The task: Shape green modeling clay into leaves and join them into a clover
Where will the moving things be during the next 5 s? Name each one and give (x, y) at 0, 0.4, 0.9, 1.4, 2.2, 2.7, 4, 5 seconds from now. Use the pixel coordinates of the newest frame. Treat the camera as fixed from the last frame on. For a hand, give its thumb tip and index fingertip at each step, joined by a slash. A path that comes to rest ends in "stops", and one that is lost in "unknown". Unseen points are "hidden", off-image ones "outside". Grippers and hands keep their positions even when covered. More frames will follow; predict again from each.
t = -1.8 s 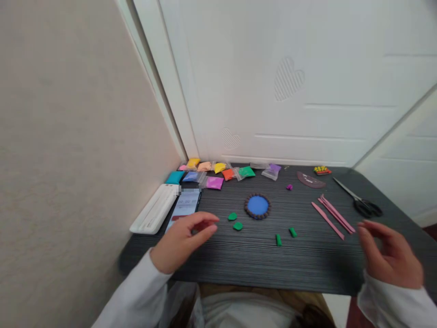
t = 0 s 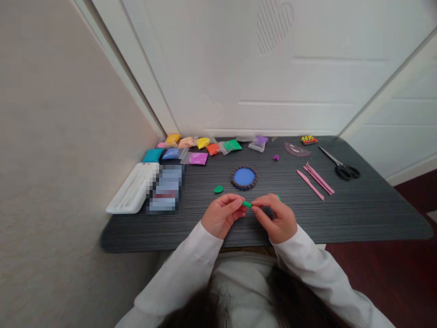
left hand: (243, 201)/(242, 201) (246, 201)/(247, 201) (248, 206)/(246, 198) (246, 202)/(246, 195) (246, 201)/(243, 197) (249, 203)/(248, 193) (250, 203)/(254, 200) (259, 237)/(257, 213)
right hand: (255, 210)/(252, 208) (258, 208)/(255, 204) (263, 206)/(259, 203) (264, 205)/(261, 202) (264, 205)/(261, 202) (265, 206)/(261, 202) (262, 207)/(257, 202) (301, 194)/(297, 191)

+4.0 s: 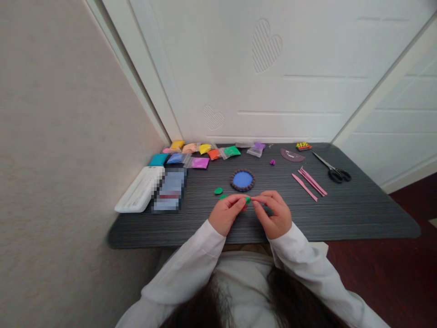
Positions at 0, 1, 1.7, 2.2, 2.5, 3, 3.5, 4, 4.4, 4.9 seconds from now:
small green clay piece: (248, 200) hidden hidden hidden hidden hidden hidden (249, 219) (250, 217) (251, 213)
left hand: (246, 200)/(250, 199) (255, 232)/(254, 211) (267, 233)/(260, 205) (266, 235)/(260, 208) (260, 246)/(256, 216) (256, 242)/(253, 214) unknown
right hand: (257, 204)/(252, 200) (294, 193)/(290, 191) (291, 189)/(290, 185) (291, 189)/(290, 186) (289, 191)/(286, 188) stops

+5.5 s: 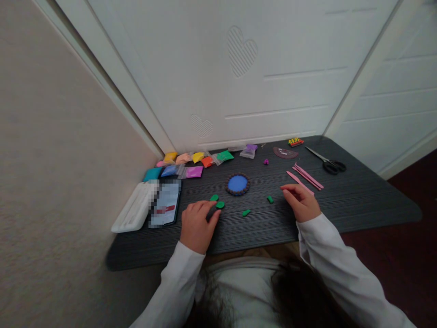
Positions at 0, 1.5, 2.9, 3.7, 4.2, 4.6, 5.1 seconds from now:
green clay leaf: (220, 205) (250, 235) (253, 250) (253, 251) (255, 252) (255, 253) (253, 257)
left hand: (220, 211)/(219, 205) (233, 241)/(241, 237) (235, 251)/(247, 259) (243, 255)/(249, 250) (245, 260)/(252, 249) stops
right hand: (284, 191)/(281, 189) (254, 240)/(251, 235) (261, 249)/(253, 243) (262, 245)/(252, 244) (263, 244)/(258, 246) (264, 245)/(259, 246) (263, 246)/(253, 250)

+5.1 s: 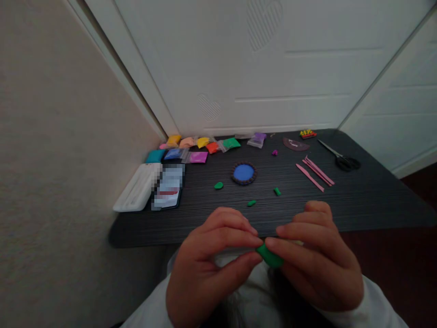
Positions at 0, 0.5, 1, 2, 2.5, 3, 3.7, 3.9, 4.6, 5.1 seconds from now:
green clay leaf: (270, 255) (268, 254) (268, 251) (262, 243) (261, 239) (264, 229) (261, 231) (260, 233) stops
left hand: (257, 256)/(267, 249) (257, 255)/(266, 248) (257, 251)/(263, 245) (254, 244)/(258, 242) (252, 242)/(254, 241) (246, 237)/(252, 227) (248, 237)/(259, 233) stops
right hand: (278, 243)/(269, 246) (277, 242)/(264, 245) (277, 239)/(264, 242) (274, 236)/(262, 236) (273, 234)/(263, 234) (270, 232)/(266, 228) (262, 234)/(259, 229) (262, 237)/(260, 235) (261, 234)/(258, 233) (260, 236)/(257, 237)

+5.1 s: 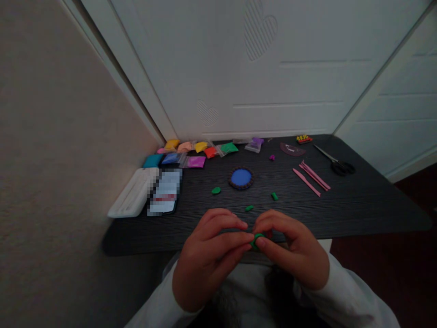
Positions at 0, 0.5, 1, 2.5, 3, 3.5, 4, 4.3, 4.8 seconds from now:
small green clay piece: (249, 209) (249, 209) (249, 209) (249, 209) (249, 209) (248, 209) (246, 203) (239, 210) (239, 208)
green clay leaf: (257, 240) (257, 239) (253, 235) (250, 239) (225, 200) (221, 200) (221, 200) (221, 200) hidden
left hand: (244, 245)/(257, 242) (244, 245)/(256, 240) (241, 239)/(250, 233) (245, 237)/(250, 238) (220, 203)/(221, 200) (219, 202)/(220, 198) (239, 204)/(243, 202) (243, 207)/(248, 208) (239, 207)/(238, 207)
right hand: (258, 242)/(255, 242) (257, 241)/(255, 244) (264, 245)/(260, 230) (257, 242)/(251, 239) (260, 213)/(255, 206) (253, 210)/(250, 206) (250, 206)/(250, 201) (247, 210)/(242, 202) (249, 209)/(245, 202)

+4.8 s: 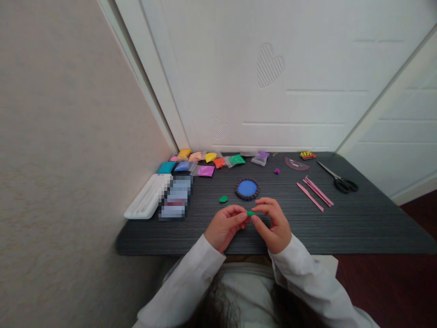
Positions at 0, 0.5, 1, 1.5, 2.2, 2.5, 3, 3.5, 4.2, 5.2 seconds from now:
small green clay piece: (251, 213) (249, 214) (249, 215) (248, 216) (249, 211) (250, 213) (247, 212) (244, 208) (248, 210) (239, 207)
left hand: (247, 215)/(246, 215) (247, 216)/(243, 216) (246, 214)/(246, 212) (246, 216)/(244, 213) (247, 211)/(245, 207) (244, 210)/(246, 209) (248, 215)/(247, 211) (245, 210)/(245, 205) (249, 214)/(251, 205) (240, 206)/(242, 201)

